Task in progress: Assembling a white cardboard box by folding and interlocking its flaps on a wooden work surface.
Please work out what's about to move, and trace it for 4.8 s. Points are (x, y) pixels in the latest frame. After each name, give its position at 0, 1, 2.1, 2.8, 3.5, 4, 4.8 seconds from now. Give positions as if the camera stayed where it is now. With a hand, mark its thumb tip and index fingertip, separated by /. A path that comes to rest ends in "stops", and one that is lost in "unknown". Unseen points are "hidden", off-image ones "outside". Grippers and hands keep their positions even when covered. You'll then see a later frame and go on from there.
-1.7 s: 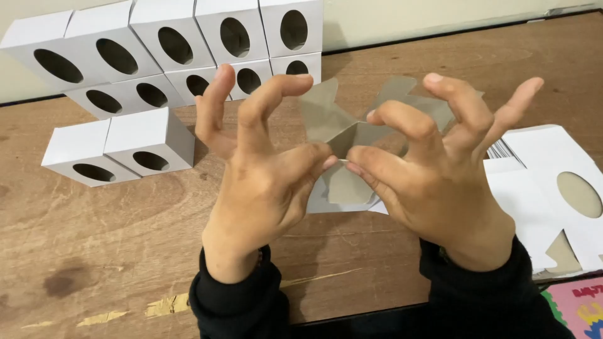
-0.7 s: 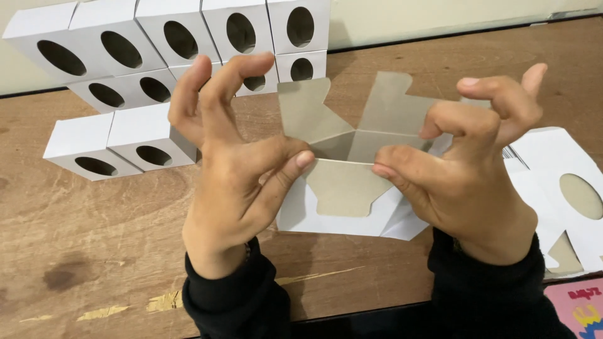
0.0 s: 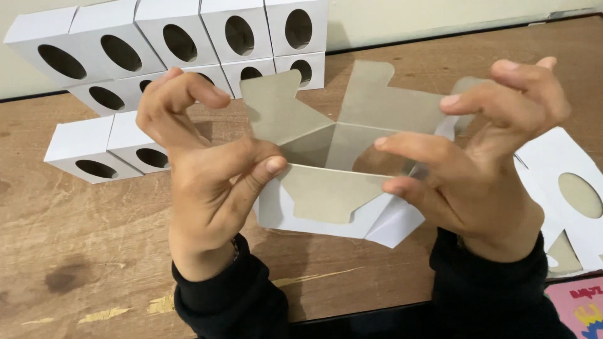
white cardboard box with oval window and open flaps: (351, 158) (369, 132) (322, 129) (325, 120) (345, 142) (337, 163) (328, 158)
left hand: (275, 153)/(279, 162) (387, 197)/(364, 113) (348, 179)/(334, 160) (356, 156)/(346, 161) (345, 203)/(348, 208) (342, 194)/(333, 199) (344, 191)/(334, 197)
right hand: (397, 185)/(385, 153) (443, 137)/(483, 135) (371, 169)/(365, 159) (372, 150)/(357, 156) (408, 166)/(374, 186) (396, 175)/(386, 179) (386, 174)/(376, 162)

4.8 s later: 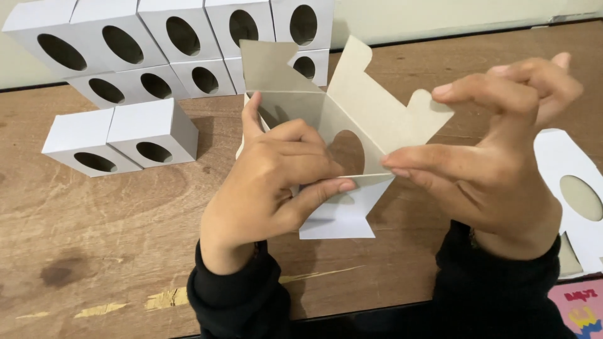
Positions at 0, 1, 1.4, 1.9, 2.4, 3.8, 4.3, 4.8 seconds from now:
white cardboard box with oval window and open flaps: (334, 155) (366, 179) (356, 171) (374, 189) (361, 160) (329, 122) (401, 122) (377, 116)
left hand: (351, 188)/(340, 194) (361, 219)/(363, 220) (364, 195)/(357, 204) (366, 228)/(357, 235) (374, 224)/(365, 222) (408, 160)/(391, 163) (340, 129)/(321, 127) (309, 114)/(288, 84)
right hand: (394, 172)/(383, 160) (407, 210)/(404, 205) (402, 208)/(389, 177) (432, 230)/(427, 212) (409, 209)/(407, 193) (460, 112)/(464, 88) (553, 82)/(571, 72) (497, 86)/(528, 100)

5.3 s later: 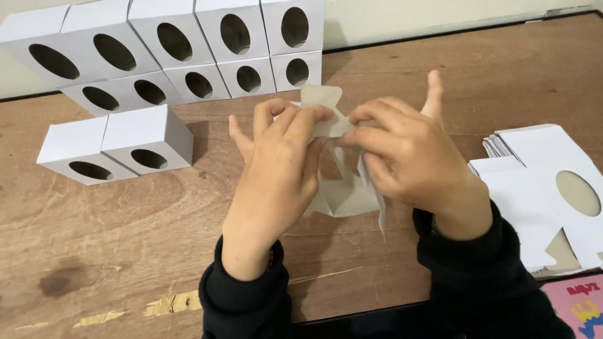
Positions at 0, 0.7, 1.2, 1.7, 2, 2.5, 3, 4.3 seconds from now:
white cardboard box with oval window and open flaps: (341, 160) (355, 163) (365, 185) (360, 190) (369, 192) (356, 204) (353, 148) (363, 119)
left hand: (318, 143)/(331, 122) (340, 145)/(344, 121) (345, 142)/(334, 158) (320, 158)/(323, 167) (333, 157)/(334, 164) (326, 162)/(326, 168) (286, 129)/(284, 129) (323, 105)/(322, 82)
right hand: (373, 145)/(345, 149) (371, 142)/(370, 135) (358, 157)/(366, 147) (363, 170)/(362, 161) (355, 157)/(363, 164) (345, 170)/(358, 169) (449, 159)/(413, 80) (396, 90)/(409, 75)

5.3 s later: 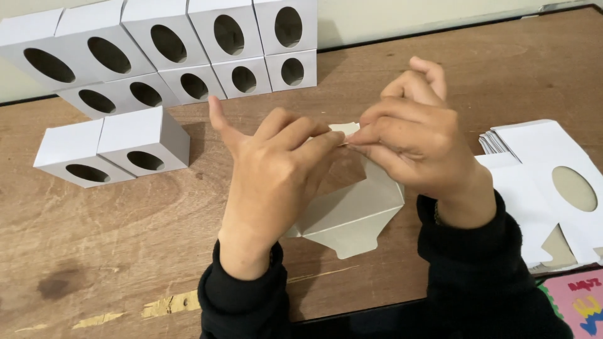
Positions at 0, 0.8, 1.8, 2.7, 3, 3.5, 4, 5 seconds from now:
white cardboard box with oval window and open flaps: (347, 184) (358, 196) (351, 218) (348, 208) (348, 212) (354, 197) (342, 148) (355, 114)
left hand: (345, 147)/(337, 144) (327, 165)/(318, 179) (319, 178)/(322, 195) (325, 150)/(315, 181) (308, 156)/(321, 177) (335, 142)/(331, 157) (328, 120)/(326, 142) (331, 173)/(296, 82)
right hand: (343, 139)/(355, 144) (370, 151)/(403, 165) (354, 167)/(377, 181) (352, 168)/(367, 163) (353, 148)/(380, 172) (362, 136)/(365, 144) (355, 134)/(357, 102) (409, 91)/(407, 94)

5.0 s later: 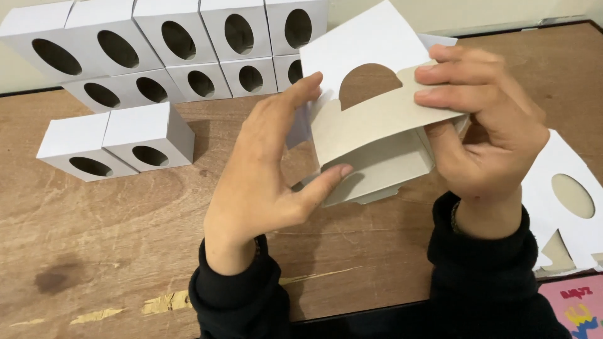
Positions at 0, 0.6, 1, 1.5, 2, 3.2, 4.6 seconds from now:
white cardboard box with oval window and open flaps: (372, 113) (372, 135) (374, 146) (366, 167) (356, 178) (347, 141) (357, 68)
left hand: (347, 170)/(317, 80) (319, 150)/(310, 63) (317, 143)/(217, 62) (333, 159)/(331, 176) (302, 195)/(340, 192) (347, 157)/(358, 144) (352, 168)/(355, 184)
right hand: (425, 93)/(424, 96) (411, 112)/(461, 29) (424, 127)/(456, 72) (424, 139)/(395, 159) (395, 177)/(382, 140) (369, 160)/(373, 140) (399, 98)/(411, 118)

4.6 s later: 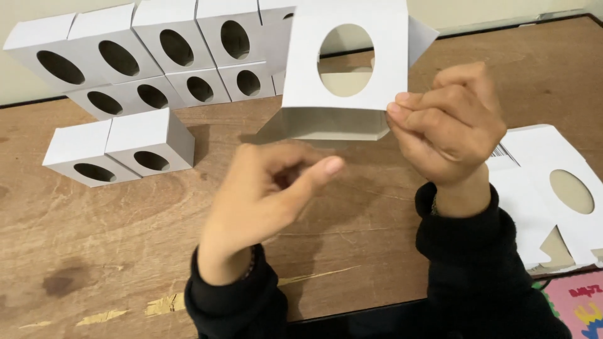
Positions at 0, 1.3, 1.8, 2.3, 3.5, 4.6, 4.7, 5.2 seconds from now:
white cardboard box with oval window and open flaps: (344, 71) (313, 72) (315, 88) (326, 141) (325, 143) (329, 151) stops
left hand: (337, 168)/(342, 184) (347, 128)/(352, 147) (337, 140)/(353, 161) (348, 197)/(353, 207) (331, 179)/(338, 198) (312, 189)/(323, 208) (313, 187)/(323, 207) (306, 190)/(315, 210)
right hand: (385, 98)/(398, 118) (391, 116)/(370, 104) (382, 135)/(377, 133) (365, 192)/(372, 195) (347, 176)/(353, 181) stops

